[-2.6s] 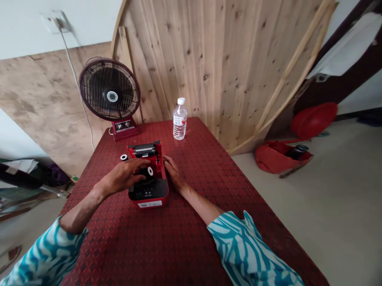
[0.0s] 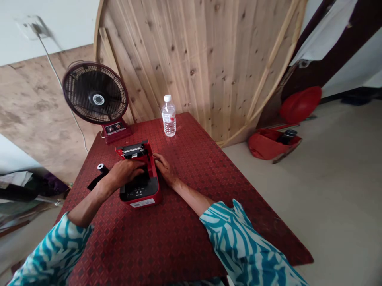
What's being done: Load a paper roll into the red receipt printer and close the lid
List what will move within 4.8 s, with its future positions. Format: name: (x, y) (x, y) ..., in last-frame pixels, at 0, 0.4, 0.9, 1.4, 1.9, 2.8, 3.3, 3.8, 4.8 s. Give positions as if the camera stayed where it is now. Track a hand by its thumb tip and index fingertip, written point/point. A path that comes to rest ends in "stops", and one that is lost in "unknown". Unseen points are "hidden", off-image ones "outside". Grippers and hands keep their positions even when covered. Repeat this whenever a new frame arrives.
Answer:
red receipt printer's hinged lid: (134, 150) (134, 150) (134, 150) (134, 150) (136, 165) (136, 168) (133, 151) stops
left hand: (141, 172)/(145, 170) (136, 185)/(140, 182) (136, 193)/(139, 194) (138, 203)/(141, 196) (137, 204)/(140, 196) (130, 198)/(128, 183) (123, 187)/(124, 176) (125, 188)/(129, 175) (136, 173)/(140, 173)
right hand: (154, 160)/(151, 155) (155, 160)/(151, 155) (155, 161)/(151, 155) (158, 152)/(155, 148) (152, 151)/(149, 161) (150, 165)/(146, 157) (155, 161)/(150, 155) stops

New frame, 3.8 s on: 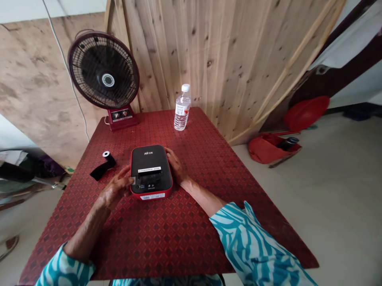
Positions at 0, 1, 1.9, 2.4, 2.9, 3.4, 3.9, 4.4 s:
black paper roll with white core: (109, 159) (109, 159) (109, 159) (109, 159) (109, 159) (110, 157) (150, 161) (149, 166)
black paper roll with white core: hidden (154, 169) (117, 155) (125, 153) stops
left hand: (135, 179)/(137, 166) (147, 165)/(151, 164) (116, 154)/(116, 142) (122, 151)/(122, 147) (105, 160)/(104, 152) (112, 159)/(110, 153) (147, 164)/(151, 158) (149, 166)/(155, 166)

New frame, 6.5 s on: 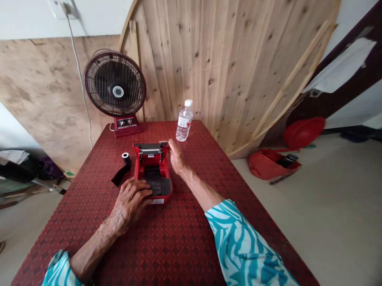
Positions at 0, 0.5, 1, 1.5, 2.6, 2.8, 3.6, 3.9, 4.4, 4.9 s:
red receipt printer's hinged lid: hidden (151, 164) (151, 164) (153, 146) stops
black paper roll with white core: (152, 172) (152, 172) (152, 172) (152, 172) (152, 172) (152, 172) (152, 172) (152, 172) (152, 169) (109, 151)
left hand: (149, 198)/(151, 194) (149, 198)/(151, 193) (146, 197)/(143, 178) (129, 177)/(130, 169) (136, 179)/(136, 166) (135, 178)/(137, 166) (137, 181)/(138, 167) (143, 172)/(144, 164) (153, 171)/(156, 170) (111, 154)/(108, 142)

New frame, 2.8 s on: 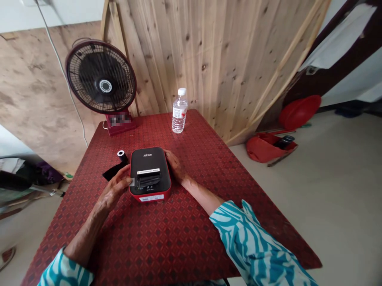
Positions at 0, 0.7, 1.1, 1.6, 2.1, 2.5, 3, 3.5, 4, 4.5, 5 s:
black paper roll with white core: (150, 168) (150, 168) (150, 168) (149, 166) (101, 152) (107, 164) stops
black paper roll with white core: (122, 157) (122, 157) (122, 157) (122, 157) (122, 157) (122, 157) (124, 159) (127, 161) (149, 161) (148, 166) (150, 167)
left hand: (132, 177)/(134, 164) (134, 179)/(135, 165) (139, 170)/(140, 162) (150, 168)/(154, 166) (103, 154)/(99, 142) (110, 162)/(104, 159) unknown

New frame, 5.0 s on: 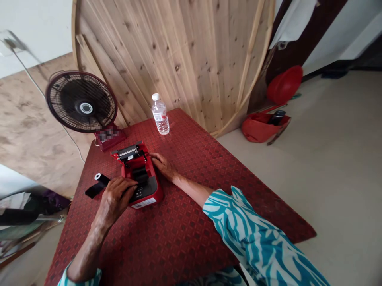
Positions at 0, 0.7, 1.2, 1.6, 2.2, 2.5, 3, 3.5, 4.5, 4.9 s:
red receipt printer's hinged lid: (128, 152) (129, 153) (132, 169) (133, 169) (129, 153) stops
black paper roll with white core: (139, 174) (139, 174) (139, 174) (139, 174) (139, 174) (139, 174) (139, 174) (139, 174) (138, 176) (118, 172)
left hand: (135, 187)/(139, 185) (137, 203)/(140, 197) (137, 203)/(140, 197) (122, 197)/(127, 187) (116, 194)/(121, 186) (121, 190)/(121, 183) (124, 192)/(126, 180) (124, 191)/(125, 178) (143, 177)/(143, 171) (118, 177)/(120, 161)
right hand: (152, 158)/(147, 155) (150, 147)/(144, 146) (146, 163)/(142, 159) (148, 162)/(142, 155) (151, 159)/(145, 156) stops

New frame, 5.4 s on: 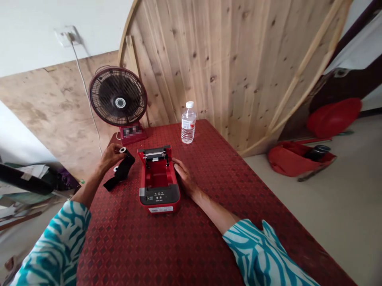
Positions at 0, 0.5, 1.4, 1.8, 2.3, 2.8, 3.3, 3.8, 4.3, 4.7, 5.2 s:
black paper roll with white core: (118, 172) (118, 172) (118, 172) (110, 174) (146, 177) (148, 181) (137, 191) (159, 174) (160, 177) (159, 178) (162, 180)
black paper roll with white core: (126, 155) (132, 160) stops
left hand: (127, 156)/(122, 150) (132, 159)/(128, 152) (120, 174)/(120, 169) (114, 179)/(112, 172) (141, 181)/(140, 172) (142, 176)/(149, 178) (133, 186)/(141, 184) (161, 180)/(162, 176) (160, 180)/(164, 174) (160, 180)/(164, 177) (156, 189)/(159, 187)

